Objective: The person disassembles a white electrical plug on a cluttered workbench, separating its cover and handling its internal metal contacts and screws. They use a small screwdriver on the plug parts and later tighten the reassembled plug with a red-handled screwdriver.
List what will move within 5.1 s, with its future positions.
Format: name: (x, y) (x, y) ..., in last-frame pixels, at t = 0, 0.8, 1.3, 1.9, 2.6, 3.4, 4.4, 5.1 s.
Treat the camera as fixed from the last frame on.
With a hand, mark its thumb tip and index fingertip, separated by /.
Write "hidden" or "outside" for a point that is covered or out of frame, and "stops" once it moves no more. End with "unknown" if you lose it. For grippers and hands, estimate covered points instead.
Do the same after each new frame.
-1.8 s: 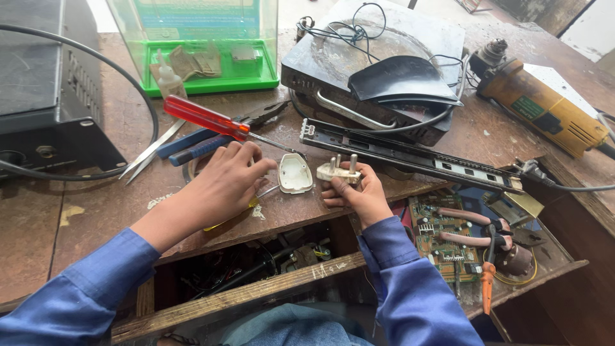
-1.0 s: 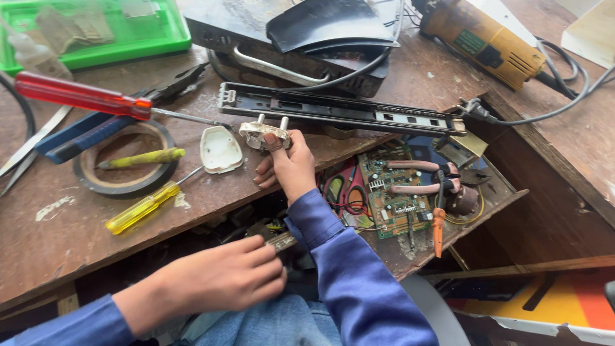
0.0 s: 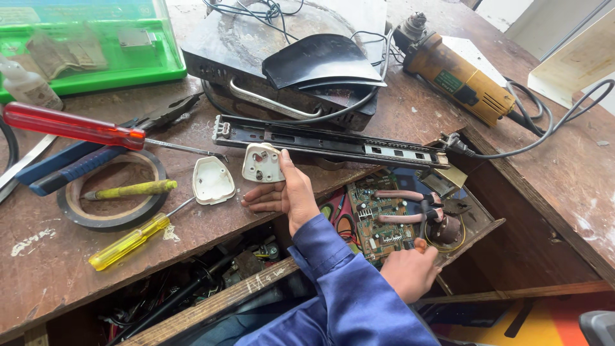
white three-pin plug base: (263, 163) (275, 167) (270, 169) (270, 167) (279, 170) (279, 171) (307, 188) (299, 179)
orange and gray toothbrush: (422, 240) (268, 314) (221, 195) (228, 220) (247, 206) (220, 223) (245, 236) (245, 222)
left hand: (440, 267)/(432, 254) (228, 336)/(268, 307) (183, 240)/(220, 193) (196, 274)/(229, 211) (229, 248)/(252, 195) (192, 271)/(220, 219) (224, 276)/(261, 231) (238, 257)/(260, 210)
right hand: (289, 149)/(256, 168) (291, 146)/(261, 155) (286, 149)/(267, 157) (281, 150)/(269, 160) (299, 153)/(269, 162) (290, 150)/(266, 161) (320, 160)/(310, 163) (312, 154)/(297, 157)

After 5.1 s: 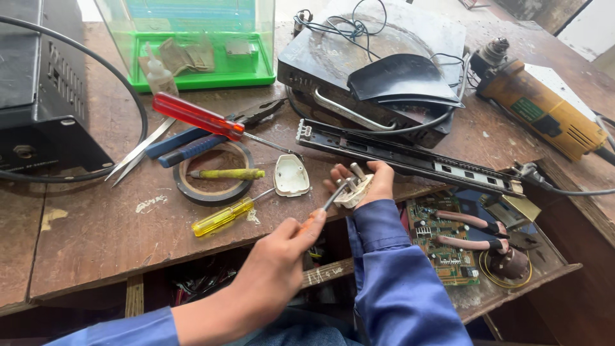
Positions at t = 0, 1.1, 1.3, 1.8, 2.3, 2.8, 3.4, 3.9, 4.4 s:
white three-pin plug base: (354, 189) (352, 174) stops
orange and gray toothbrush: (314, 218) (352, 165) (353, 172) (337, 198) (315, 214) (343, 206) (350, 202) (327, 205) (323, 223)
left hand: (298, 250)/(325, 210) (335, 205)/(346, 159) (334, 206)/(351, 170) (323, 230)/(335, 200) (306, 248)/(317, 202) (346, 234)/(348, 199) (328, 237)/(339, 192) (317, 244)/(338, 198) (312, 237)/(332, 209)
right hand: (370, 166)/(354, 167) (375, 162)/(352, 150) (371, 154)/(344, 155) (380, 156)/(348, 160) (388, 161)/(352, 160) (385, 162)/(353, 160) (375, 165)/(353, 155) (379, 167)/(351, 156) (374, 168)/(349, 159)

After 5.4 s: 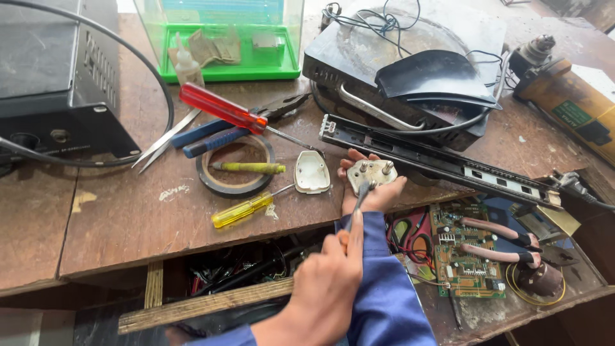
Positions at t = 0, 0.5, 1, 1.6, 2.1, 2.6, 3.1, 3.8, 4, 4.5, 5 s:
white three-pin plug base: (371, 176) (371, 175) (365, 175) (363, 180) (330, 180) (334, 180) (339, 180) (342, 179) (343, 179) (358, 174) (353, 165)
orange and gray toothbrush: (353, 219) (348, 222) (344, 212) (338, 216) (308, 210) (303, 221) (317, 194) (316, 219) (314, 218) (291, 183) (309, 190)
left hand: (339, 258)/(350, 208) (329, 262)/(349, 206) (324, 237)/(351, 207) (315, 247)/(353, 206) (296, 252)/(313, 204) (292, 267)/(309, 214) (308, 232)/(325, 185) (299, 267)/(321, 212) (298, 263)/(319, 215) (286, 235)/(288, 174) (303, 214)/(311, 176)
right hand: (405, 175)/(373, 154) (404, 173)/(372, 158) (402, 160)/(373, 157) (409, 163)/(363, 170) (359, 144)/(337, 167) (357, 152)/(338, 166) (362, 156)/(340, 168) (366, 154)/(345, 165) (367, 156)/(347, 164) (389, 162)/(360, 157) (392, 160)/(360, 145)

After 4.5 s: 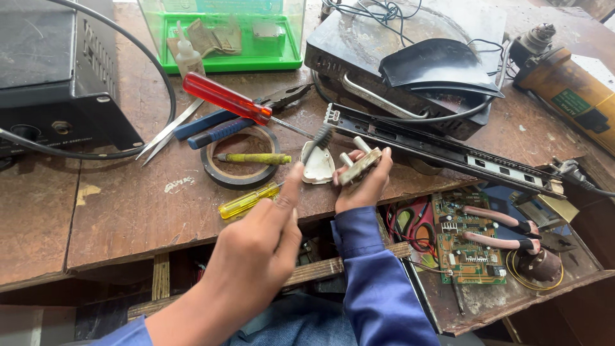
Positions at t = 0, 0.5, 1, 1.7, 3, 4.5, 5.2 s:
white three-pin plug base: (359, 165) (355, 156) (373, 159) (363, 158) (357, 159) (392, 136) (377, 165)
white plug cover: (317, 163) (317, 163) (317, 163) (317, 163) (317, 163) (320, 177) (303, 152)
orange and gray toothbrush: (296, 173) (313, 181) (329, 195) (317, 203) (303, 222) (400, 99) (383, 133)
left hand: (292, 225)/(294, 164) (307, 205)/(314, 166) (311, 220)/(339, 181) (282, 231)/(315, 196) (297, 241)/(304, 212) (387, 123)/(374, 120) (372, 148)/(365, 142)
right hand: (390, 153)/(362, 148) (394, 150)/(362, 136) (395, 159)/(393, 139) (390, 159)/(377, 138) (374, 159)/(370, 136) (356, 161)/(349, 160) (292, 173)/(315, 155)

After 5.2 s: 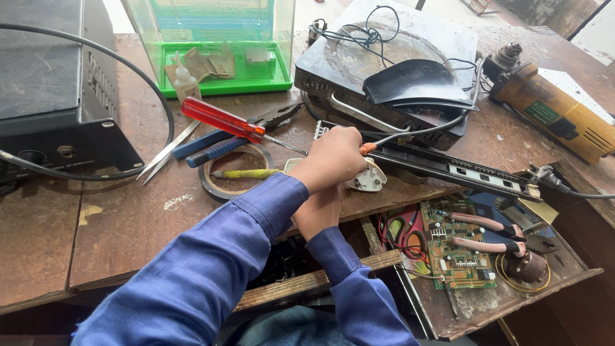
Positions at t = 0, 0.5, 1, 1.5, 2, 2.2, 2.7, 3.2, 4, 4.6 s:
white plug cover: (296, 167) (307, 157) (341, 177) (328, 183) (330, 181) (330, 186) (330, 188) (329, 190) (330, 194) (326, 196)
orange and gray toothbrush: (371, 146) (374, 151) (334, 140) (317, 167) (295, 199) (304, 200) (284, 187) (293, 200) (302, 203) (293, 202)
left hand: (361, 161)/(355, 156) (381, 176)/(360, 157) (335, 152)/(329, 144) (316, 183)/(322, 155) (276, 234)/(295, 193) (279, 229)/(302, 189) (264, 214)/(286, 180) (261, 222)/(289, 192) (281, 224)/(304, 192) (273, 227)/(294, 189)
right hand: (286, 188)/(308, 170) (312, 178)/(319, 172) (363, 164)/(336, 154) (346, 160)/(320, 144) (346, 167)/(326, 152) (343, 171)/(323, 157) (344, 171)/(322, 160) (339, 174)/(313, 164) (346, 174)/(318, 164) (340, 174)/(312, 167)

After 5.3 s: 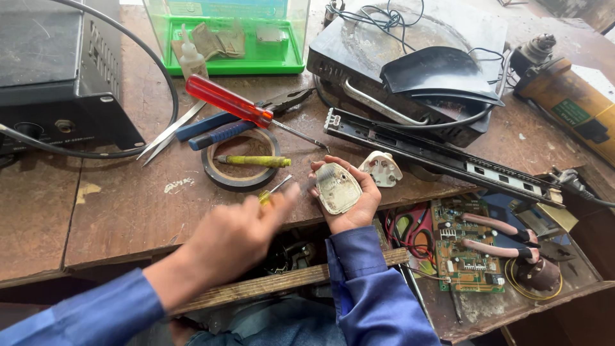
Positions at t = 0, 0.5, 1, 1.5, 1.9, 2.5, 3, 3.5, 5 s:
white three-pin plug base: (381, 170) (381, 170) (381, 170) (381, 170) (381, 170) (381, 170) (389, 173) (375, 177) (356, 182)
white plug cover: (337, 188) (339, 184) (339, 184) (329, 181) (335, 180) (369, 186) (358, 199) (366, 197) (355, 192)
orange and gray toothbrush: (292, 193) (296, 200) (232, 141) (245, 150) (235, 153) stops
left hand: (270, 226)/(297, 192) (264, 220)/(293, 191) (207, 163)/(235, 132) (259, 168)/(258, 140) (334, 182)/(332, 138) (365, 185)/(376, 170) (387, 157)/(388, 153) (351, 196)/(364, 170) (357, 210)/(346, 159)
right hand: (356, 170)/(330, 156) (358, 168)/(332, 153) (359, 169)/(337, 151) (353, 159)/(331, 150) (360, 163)/(341, 155) (371, 184)/(359, 166) (393, 186)/(368, 166) (398, 192)/(364, 164) (389, 180)/(361, 164)

